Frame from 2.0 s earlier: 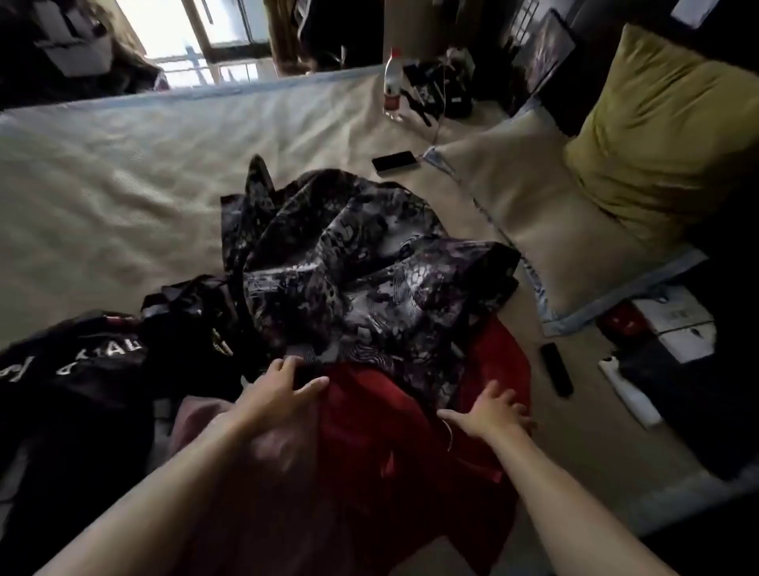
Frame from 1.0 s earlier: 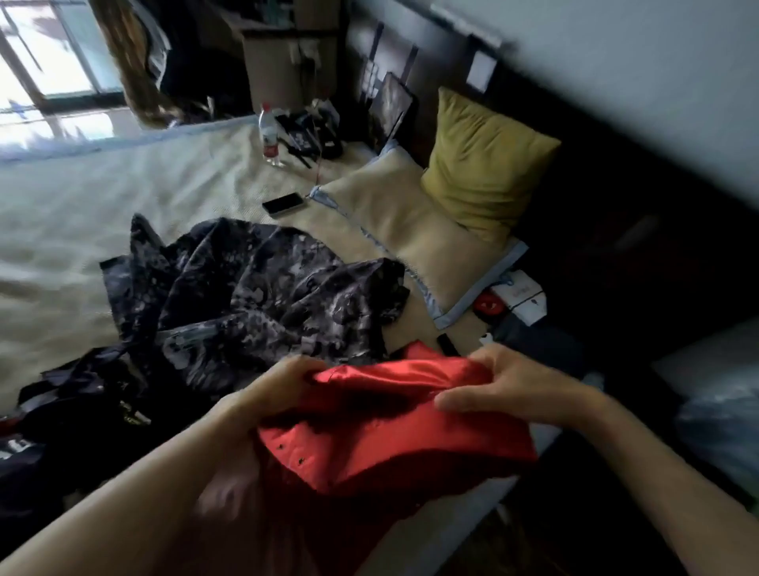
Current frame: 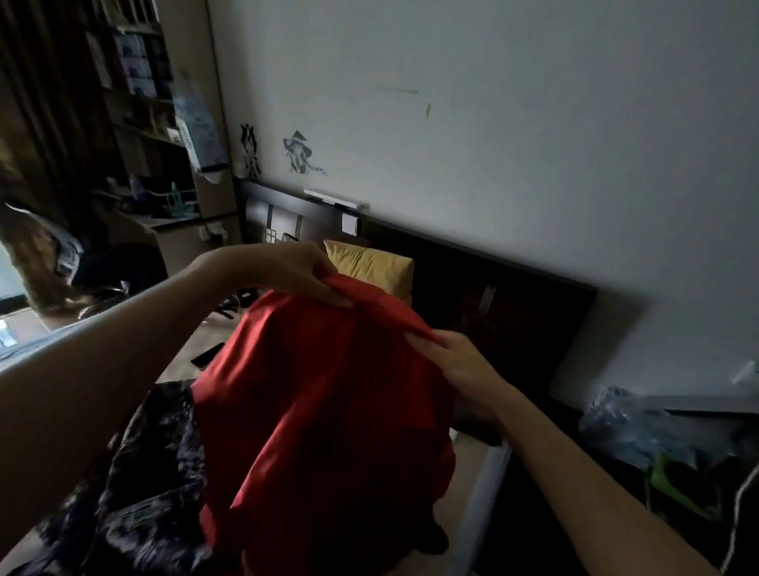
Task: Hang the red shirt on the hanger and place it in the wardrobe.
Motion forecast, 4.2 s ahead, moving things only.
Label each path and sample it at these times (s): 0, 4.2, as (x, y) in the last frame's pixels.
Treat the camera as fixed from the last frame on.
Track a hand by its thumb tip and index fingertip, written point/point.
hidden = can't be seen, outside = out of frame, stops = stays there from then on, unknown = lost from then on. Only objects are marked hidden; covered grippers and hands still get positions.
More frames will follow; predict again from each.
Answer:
red satin shirt: (326, 428) outside
left hand: (358, 307)/(332, 309) outside

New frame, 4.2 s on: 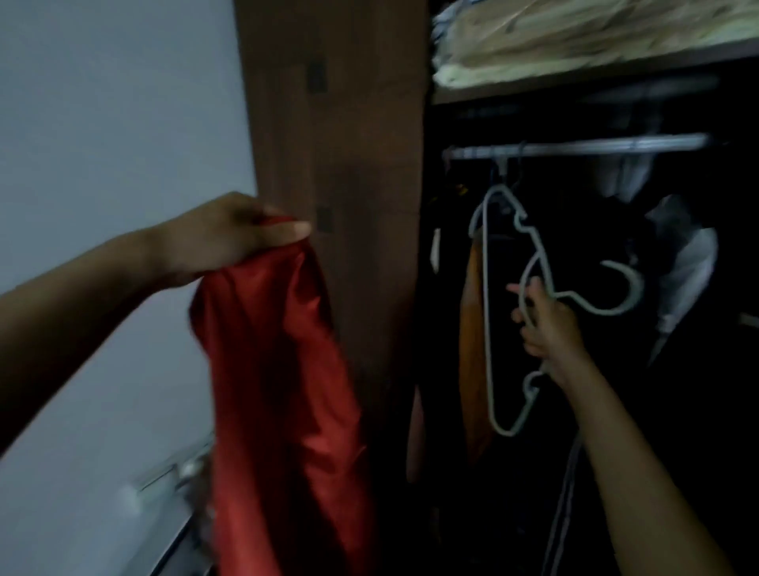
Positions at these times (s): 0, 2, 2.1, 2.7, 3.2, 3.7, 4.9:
red satin shirt: (285, 410) hidden hidden hidden (216, 519) (168, 566) outside
pale green plastic hanger: (528, 303) hidden hidden hidden (258, 260) (253, 324) (254, 379)

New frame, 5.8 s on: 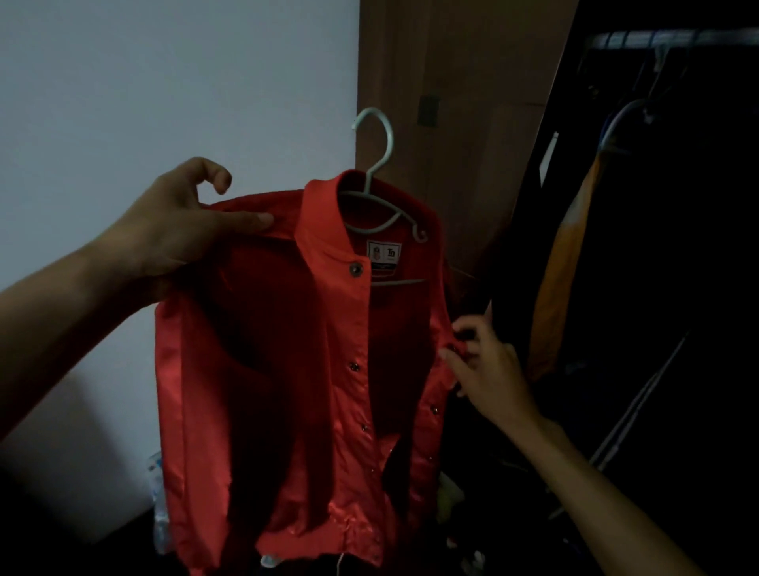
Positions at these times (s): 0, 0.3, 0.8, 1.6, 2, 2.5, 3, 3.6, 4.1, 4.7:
red satin shirt: (308, 374) (311, 366) (301, 366) (308, 366) (312, 371) (308, 373) (301, 384) (306, 390) (329, 354) (420, 334)
pale green plastic hanger: (368, 211) (380, 191) (382, 197) (397, 205) (386, 208) (385, 218) (391, 233) (382, 240) (460, 205) (495, 169)
left hand: (272, 214)/(226, 189) (279, 197)/(233, 167) (281, 196)/(231, 159) (305, 202)/(249, 167) (299, 208)/(247, 177) (304, 214)/(250, 177) (301, 226)/(256, 193) (310, 237)/(261, 209) (315, 206)/(308, 193) (291, 237)/(306, 215)
right hand: (446, 350)/(448, 336) (417, 281)/(399, 267) (373, 342)/(364, 324) (356, 318)/(362, 306) (365, 311)/(375, 289) (366, 325)/(358, 307) (361, 336)/(356, 327) (361, 336)/(358, 323) (463, 156)/(460, 162) (516, 60)/(512, 124)

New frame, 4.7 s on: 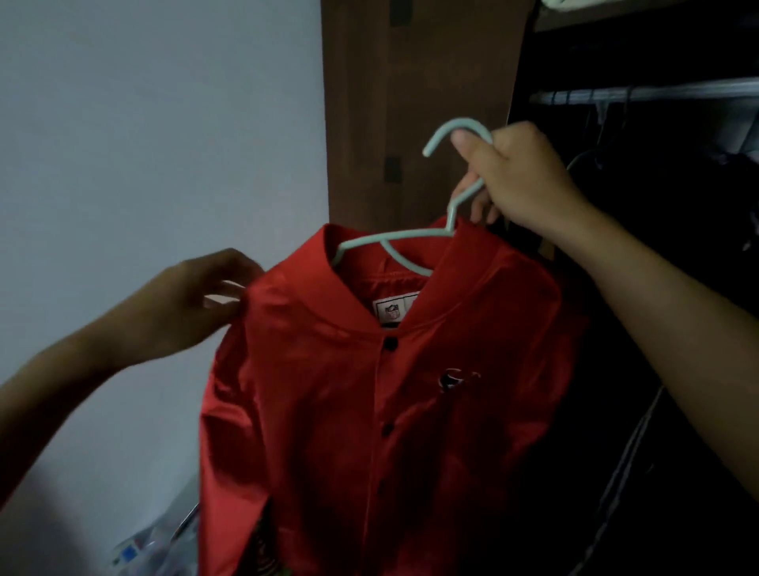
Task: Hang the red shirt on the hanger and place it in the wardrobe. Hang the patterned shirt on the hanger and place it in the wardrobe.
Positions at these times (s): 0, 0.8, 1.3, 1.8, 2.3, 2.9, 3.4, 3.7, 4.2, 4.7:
red satin shirt: (385, 410) (534, 309) (603, 350) (698, 315) (607, 257) (624, 283) (646, 265) stops
pale green plastic hanger: (441, 243) (565, 197) (756, 244) outside (718, 101) (726, 119) stops
gray plastic hanger: (587, 158) (587, 158) (587, 158) (602, 164) (593, 165) (607, 159) stops
left hand: (252, 310)/(266, 288) (470, 208)/(485, 208) (613, 219)/(621, 218) (568, 178)/(573, 179) (570, 178)/(575, 178) (534, 208)/(545, 203) (372, 304)/(382, 297) outside unknown
right hand: (458, 134)/(463, 189) (541, 178)/(539, 222) (739, 280)/(692, 282) (736, 228)/(705, 253) (653, 128)/(656, 131) (681, 158)/(673, 160) (520, 278)/(539, 272) (84, 566)/(121, 540) unknown

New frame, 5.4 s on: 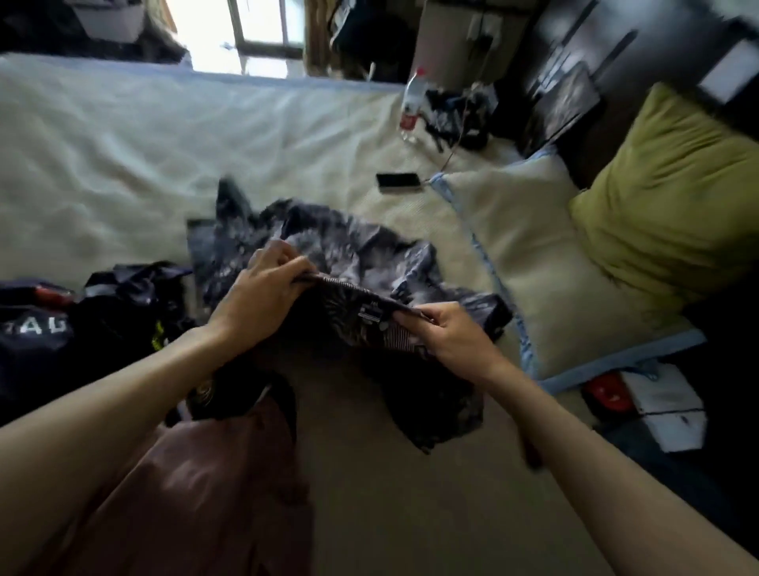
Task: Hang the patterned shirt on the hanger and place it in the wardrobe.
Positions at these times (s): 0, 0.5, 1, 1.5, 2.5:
dark patterned shirt: (350, 297) outside hidden hidden hidden

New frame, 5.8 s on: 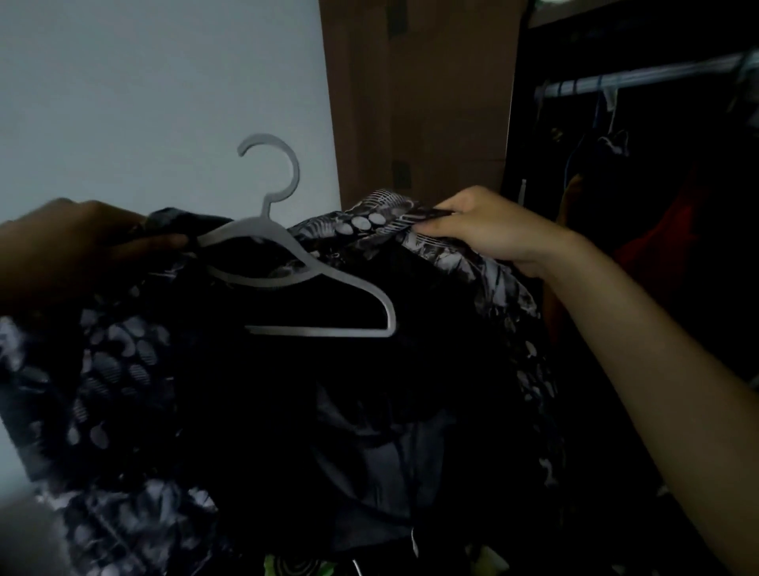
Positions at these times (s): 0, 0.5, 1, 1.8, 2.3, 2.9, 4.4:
dark patterned shirt: (285, 404) (287, 435) (322, 402) (280, 449) (297, 450) (291, 426) (295, 440)
gray plastic hanger: hidden (335, 265) (326, 214) (328, 220) (350, 231) (313, 223) (317, 241)
right hand: (414, 226)/(409, 241) (326, 295)/(348, 212) (327, 365)/(265, 307) (306, 390)/(335, 391) (269, 398)/(295, 397) (352, 360)/(358, 350) (356, 370)/(360, 349)

